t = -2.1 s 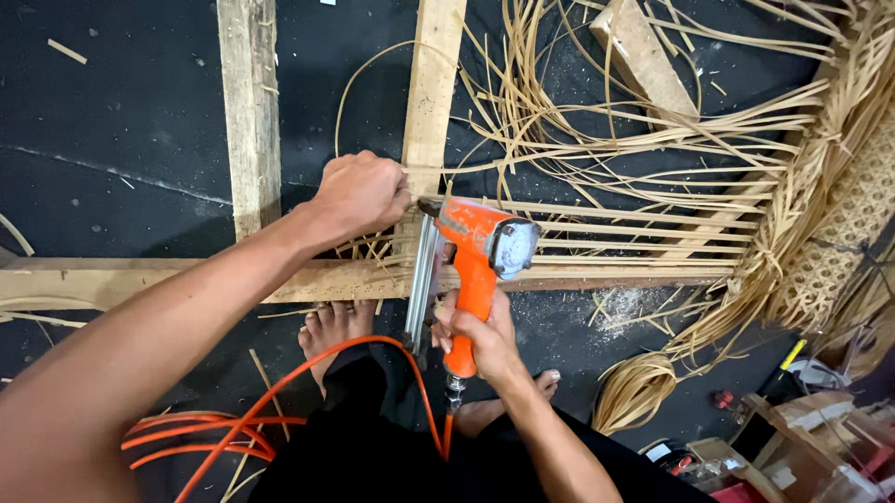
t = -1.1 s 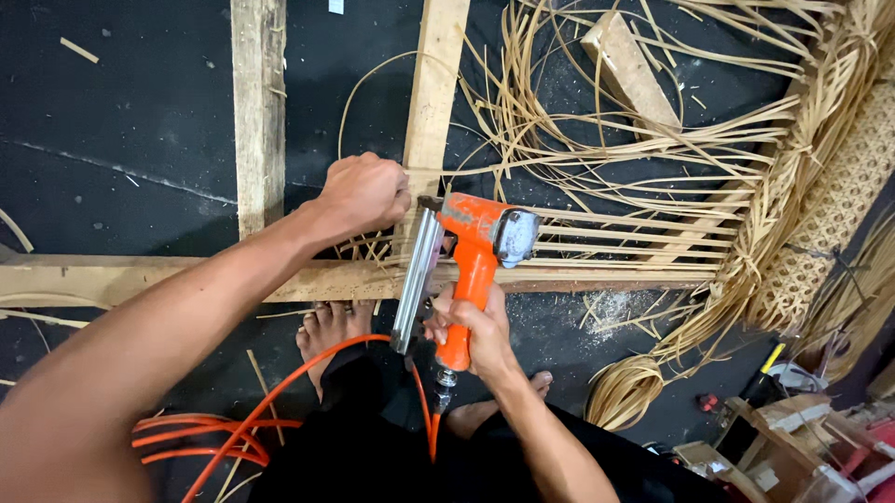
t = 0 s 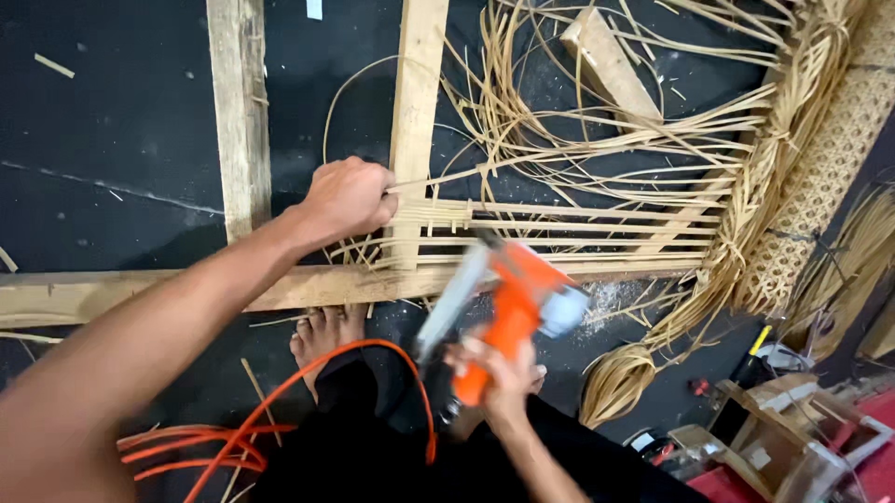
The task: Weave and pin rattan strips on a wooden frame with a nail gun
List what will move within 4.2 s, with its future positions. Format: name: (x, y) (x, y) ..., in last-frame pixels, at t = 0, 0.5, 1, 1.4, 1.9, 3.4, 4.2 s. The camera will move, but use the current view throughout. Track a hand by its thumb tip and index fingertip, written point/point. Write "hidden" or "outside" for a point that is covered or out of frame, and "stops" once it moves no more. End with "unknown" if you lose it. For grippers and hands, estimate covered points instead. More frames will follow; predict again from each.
orange pneumatic nail gun: (515, 300) (529, 357) (516, 357) stops
pair of rattan strips: hidden hidden hidden hidden hidden (639, 207) (603, 201)
orange air hose: (371, 342) (421, 328) (429, 350) stops
left hand: (388, 204)/(370, 212) (398, 206)/(372, 212) (422, 200)/(386, 210) (299, 266)/(276, 280) (285, 299)/(268, 309) (613, 238)/(602, 234) (543, 188)/(523, 207)
right hand: (472, 346)/(477, 328) (555, 367)/(545, 364) (658, 344)/(646, 336) (752, 240)/(734, 225) (738, 216)/(728, 211) (665, 206)/(678, 202) (716, 208)/(715, 211)

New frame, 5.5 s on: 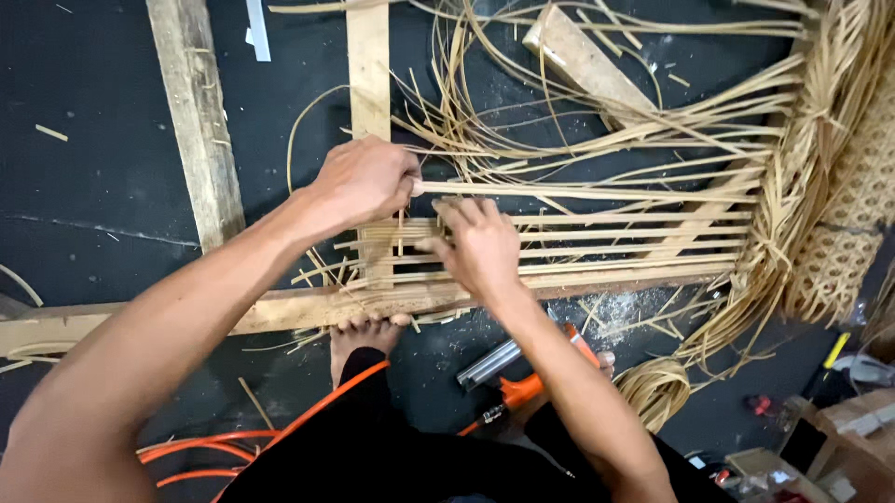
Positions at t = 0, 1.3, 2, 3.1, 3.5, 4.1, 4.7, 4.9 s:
orange pneumatic nail gun: (523, 380) (523, 380) (523, 380) (523, 380) (523, 380) (550, 366) (501, 319) (438, 274)
small woven rattan spacer: (424, 228) (382, 214) (385, 212) (388, 209) (394, 208) (420, 208) stops
pair of rattan strips: (580, 191) (560, 200) (558, 201) (563, 201) (565, 201) (563, 200) (555, 200) (553, 200)
orange air hose: (371, 370) (371, 370) (371, 370) (371, 370) (371, 370) (375, 383) (362, 352) (355, 359)
left hand: (406, 186)/(397, 200) (351, 203)/(347, 214) (352, 203)/(343, 214) (353, 205)/(343, 216) (354, 204)/(344, 213) (349, 200)/(341, 210) stops
right hand: (430, 247)/(432, 211) (397, 214)/(408, 213) (400, 215)/(409, 216) (394, 208)/(425, 183) (403, 218)/(429, 165) (535, 363)/(547, 382) (464, 363)/(474, 352) (401, 314)/(407, 332)

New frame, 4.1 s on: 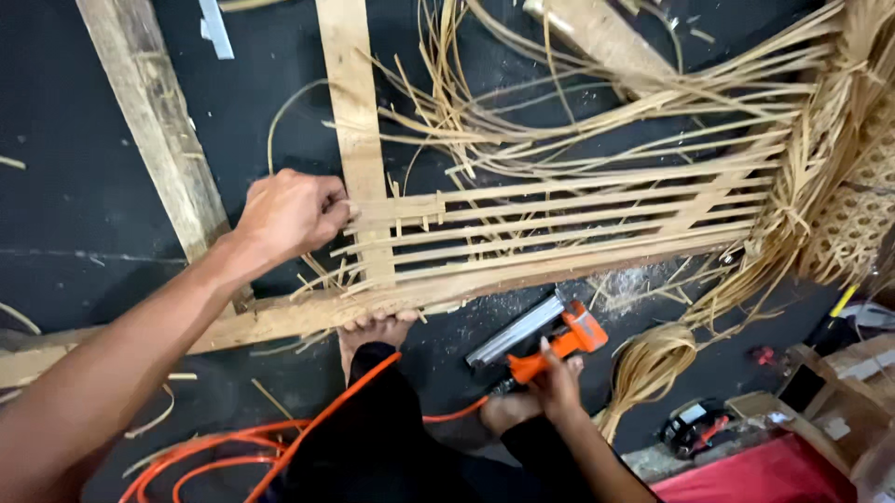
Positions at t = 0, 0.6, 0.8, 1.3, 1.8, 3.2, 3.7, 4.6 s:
orange pneumatic nail gun: (557, 338) (503, 322) (428, 288) (420, 267) (407, 269) (406, 259) (537, 298) (409, 276)
pair of rattan strips: (573, 183) (567, 184) (565, 184) (562, 183) (561, 182) (562, 172) (580, 182) (621, 188)
orange air hose: (385, 363) (368, 353) (361, 363) (369, 360) (366, 363) (361, 363) (394, 355) (483, 383)
left hand: (341, 200)/(333, 210) (336, 201)/(329, 215) (340, 200)/(327, 212) (345, 197)/(324, 216) (343, 201)/(328, 216) (340, 200)/(331, 212) (354, 200)/(345, 206) (473, 202)/(470, 194)
right hand: (543, 340)/(554, 357) (475, 378)/(484, 361) (407, 334)/(414, 349) (403, 311)/(410, 316) (387, 317)/(395, 334) (371, 307)/(378, 293) (517, 298)/(531, 314) (490, 336)/(465, 290)

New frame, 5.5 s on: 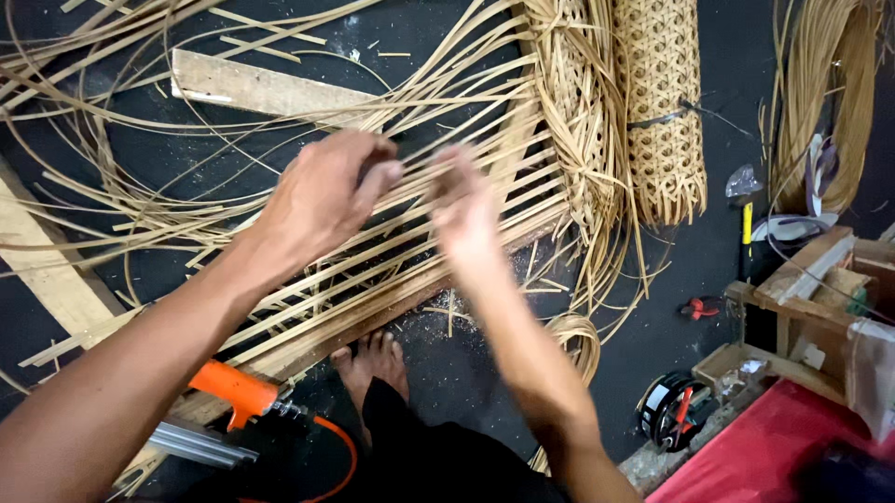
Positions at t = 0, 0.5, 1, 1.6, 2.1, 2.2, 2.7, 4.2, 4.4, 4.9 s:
small woven rattan spacer: (224, 295) (224, 295) (224, 295) hidden hidden hidden (208, 275) (125, 312) (116, 308) (118, 305)
pair of rattan strips: (420, 161) (441, 156) (353, 195) (322, 213) (294, 205) (292, 206) (276, 209) (243, 223) (257, 224) (272, 220)
left hand: (389, 178)/(395, 171) (385, 195)/(388, 201) (134, 320)/(140, 322) (24, 333)/(42, 339) (32, 313)/(46, 320) (34, 311)/(50, 316) (43, 301)/(51, 309) (31, 319)/(28, 340) (38, 321)/(35, 339) (41, 319)/(36, 339)
right hand: (459, 148)/(446, 147) (498, 157)/(490, 143) (534, 122)/(529, 110) (541, 123)/(534, 120) (243, 308)/(242, 284) (234, 313)/(226, 289) (210, 274)/(197, 268) (105, 311)/(109, 306) (102, 313)/(103, 307) (110, 307)/(116, 303)

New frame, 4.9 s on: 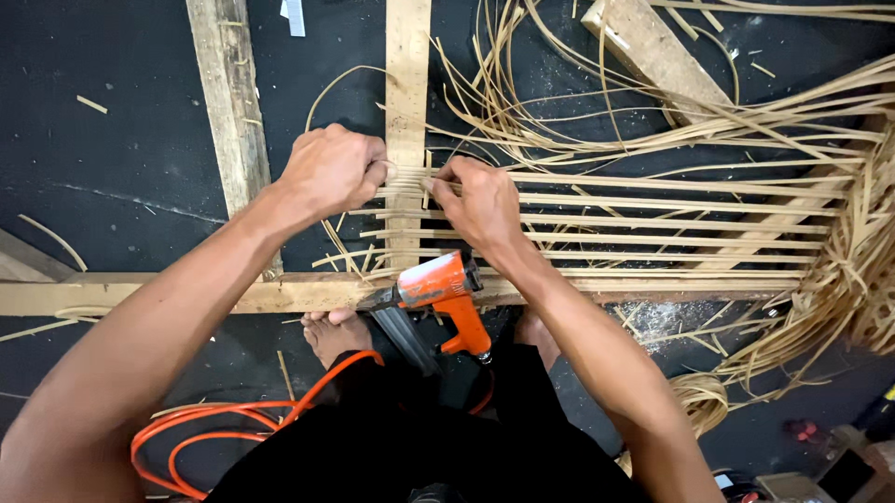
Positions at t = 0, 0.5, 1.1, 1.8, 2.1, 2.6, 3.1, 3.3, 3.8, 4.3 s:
orange pneumatic nail gun: (443, 300) (443, 300) (443, 300) (443, 300) (443, 300) (442, 302) (442, 328) (478, 297) (441, 220) (419, 219)
small woven rattan spacer: (417, 180) (418, 180) (415, 182) (416, 181) (436, 183) (436, 183) (436, 183) (436, 183) hidden hidden
pair of rattan strips: (615, 182) (615, 183) (615, 183) (607, 182) (616, 181) (621, 177) (623, 171) (628, 174) (637, 172) (636, 174)
orange air hose: (364, 354) (364, 354) (364, 354) (364, 354) (364, 354) (364, 358) (359, 362) (346, 366) (330, 354) (318, 355)
left hand: (380, 165)/(365, 179) (381, 164)/(367, 177) (378, 166)/(365, 180) (377, 165)/(356, 178) (378, 163)/(361, 180) (384, 162)/(373, 176) (379, 162)/(375, 171) stops
right hand: (435, 183)/(438, 182) (433, 186)/(441, 186) (434, 184)/(442, 185) (434, 182)/(448, 171) (471, 263)/(485, 239) (447, 324)/(483, 300) (441, 356)/(458, 328) (457, 339)/(466, 336) (426, 258)/(435, 260) (409, 260)/(417, 266)

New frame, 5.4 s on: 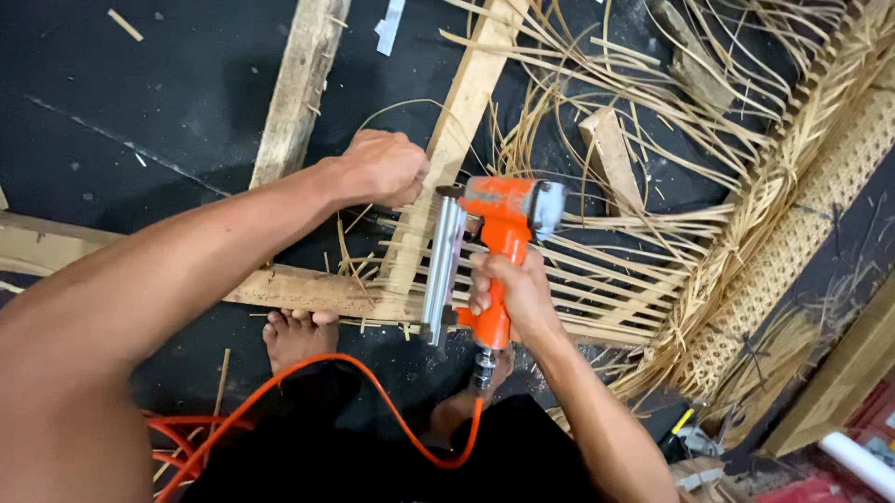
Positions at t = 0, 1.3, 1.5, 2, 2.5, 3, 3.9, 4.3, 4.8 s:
orange pneumatic nail gun: (499, 235) (488, 233) (512, 258) (454, 246) (446, 261) stops
pair of rattan strips: hidden hidden hidden hidden hidden (626, 238) (680, 270) (616, 258) (628, 259)
orange air hose: (336, 356) (335, 356) (334, 363) (351, 351) (460, 394) stops
left hand: (418, 183)/(410, 188) (420, 187)/(405, 193) (411, 178)/(404, 187) (484, 123)/(464, 122) (578, 256)/(559, 246) (638, 316)/(635, 311) (718, 283)/(698, 293) (675, 270)/(661, 275) (615, 259)/(600, 257)
right hand: (477, 266)/(480, 263) (464, 266)/(465, 262) (489, 278)/(494, 269) (457, 250)/(448, 256) (526, 296)/(520, 288) (677, 283)/(684, 274) (693, 281)/(691, 278) (670, 271)/(668, 270) (702, 279)/(696, 277)

